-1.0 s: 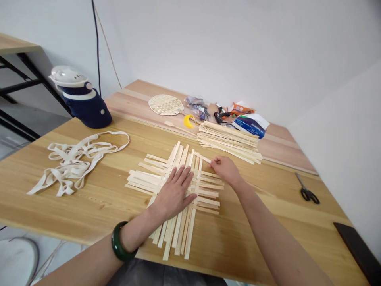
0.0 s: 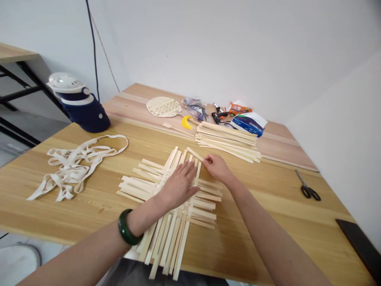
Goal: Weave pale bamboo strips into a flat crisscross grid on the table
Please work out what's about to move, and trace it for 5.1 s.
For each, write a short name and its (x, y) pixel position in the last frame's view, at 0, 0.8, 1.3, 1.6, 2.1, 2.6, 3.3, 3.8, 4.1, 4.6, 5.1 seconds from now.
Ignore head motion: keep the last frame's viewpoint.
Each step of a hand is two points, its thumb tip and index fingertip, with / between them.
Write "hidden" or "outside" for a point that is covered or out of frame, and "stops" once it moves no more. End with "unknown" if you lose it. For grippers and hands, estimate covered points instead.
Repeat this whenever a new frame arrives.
single pale bamboo strip: (200, 158) (204, 151) (216, 159) (209, 168) (207, 173) (204, 174) (199, 173) (203, 175) (202, 176) (204, 179) (209, 177)
left hand: (197, 187)/(196, 169) (197, 181)/(196, 162) (197, 179)/(196, 170) (197, 180)/(197, 167) (186, 173)/(193, 167) (182, 173)/(190, 167) (175, 150)/(167, 138) unknown
right hand: (204, 162)/(204, 164) (202, 155)/(204, 157) (219, 162)/(221, 168) (212, 168)/(214, 174) (212, 175)/(214, 178) (205, 171)/(208, 176) (196, 173)/(194, 173) (197, 173)/(197, 173) (196, 174)/(193, 174) (204, 180)/(203, 185) (214, 178)/(215, 185)

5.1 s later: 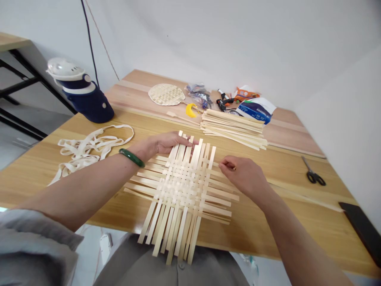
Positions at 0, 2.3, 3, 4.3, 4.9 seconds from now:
left hand: (195, 148)/(198, 146) (201, 155)/(198, 150) (202, 155)/(198, 151) (201, 153)/(196, 151) (200, 156)/(197, 152)
right hand: (222, 165)/(223, 171) (212, 163)/(211, 165) (209, 162)/(209, 165) (216, 167)/(220, 177) (218, 170)/(225, 181)

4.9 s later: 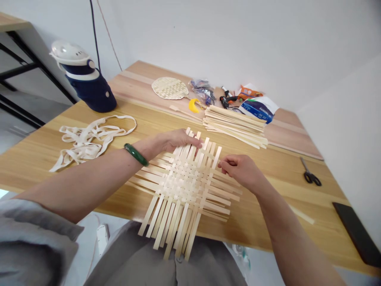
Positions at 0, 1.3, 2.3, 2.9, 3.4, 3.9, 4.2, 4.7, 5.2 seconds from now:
right hand: (220, 163)/(226, 174) (227, 165)/(228, 170) (226, 163)/(225, 167) (224, 162)/(224, 165) (222, 160)/(221, 166) (224, 162)/(222, 168) (224, 162)/(223, 168) (221, 144)/(224, 135) (202, 145)/(204, 134)

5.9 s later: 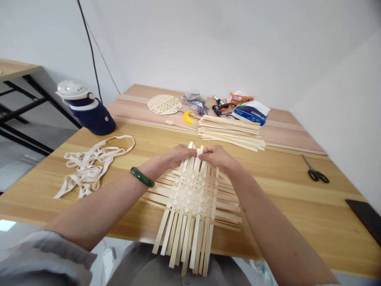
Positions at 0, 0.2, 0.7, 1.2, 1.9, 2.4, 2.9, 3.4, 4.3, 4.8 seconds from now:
woven bamboo strip grid: (192, 196) (192, 195) (193, 197) (194, 195) (197, 196) (198, 195) (199, 194) (200, 195) (197, 194) (197, 193)
single pale bamboo strip: (220, 170) (220, 170) (220, 170) (220, 170) (229, 176) (233, 168) (230, 163) (231, 165) stops
right hand: (199, 157)/(205, 158) (200, 157)/(205, 158) (202, 159)/(207, 160) (226, 162)/(225, 162) (231, 178)/(233, 185) (236, 168)/(240, 177) (231, 163)/(231, 170) (233, 165)/(229, 169) (228, 165)/(224, 166) (231, 167)/(229, 171)

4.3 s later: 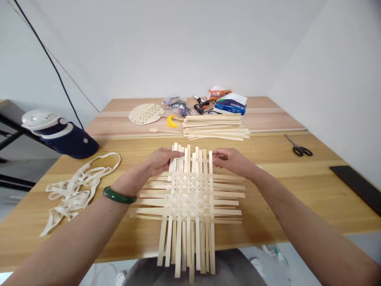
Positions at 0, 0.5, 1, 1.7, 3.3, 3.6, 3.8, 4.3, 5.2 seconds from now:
single pale bamboo strip: (213, 160) (214, 161) (221, 167) (221, 167) (221, 167) (216, 165) (219, 162) (220, 160) (220, 159)
right hand: (214, 161)/(211, 163) (217, 162)/(217, 166) (192, 151)/(190, 143) (192, 154)/(192, 153) (190, 154)/(189, 148) (219, 163)/(223, 167) (221, 165)/(228, 172) (219, 162)/(223, 169) (219, 160)/(222, 166)

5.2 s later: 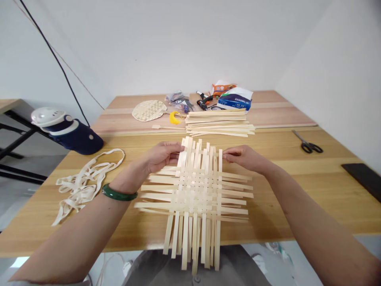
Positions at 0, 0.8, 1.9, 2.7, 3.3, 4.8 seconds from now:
woven bamboo strip grid: (197, 193) (195, 194) (192, 192) (193, 191) (194, 192) (187, 192)
single pale bamboo strip: (223, 155) (221, 156) (215, 159) (217, 160) (218, 158) (200, 160)
left hand: (188, 150)/(186, 150) (185, 151)/(181, 150) (180, 152)/(174, 152) (179, 159)/(178, 150) (180, 159)/(179, 145) (170, 158)/(173, 159)
right hand: (222, 156)/(225, 162) (226, 159)/(231, 165) (220, 162)/(220, 169) (224, 163)/(226, 171) (225, 160)/(230, 168) (212, 161)/(212, 165)

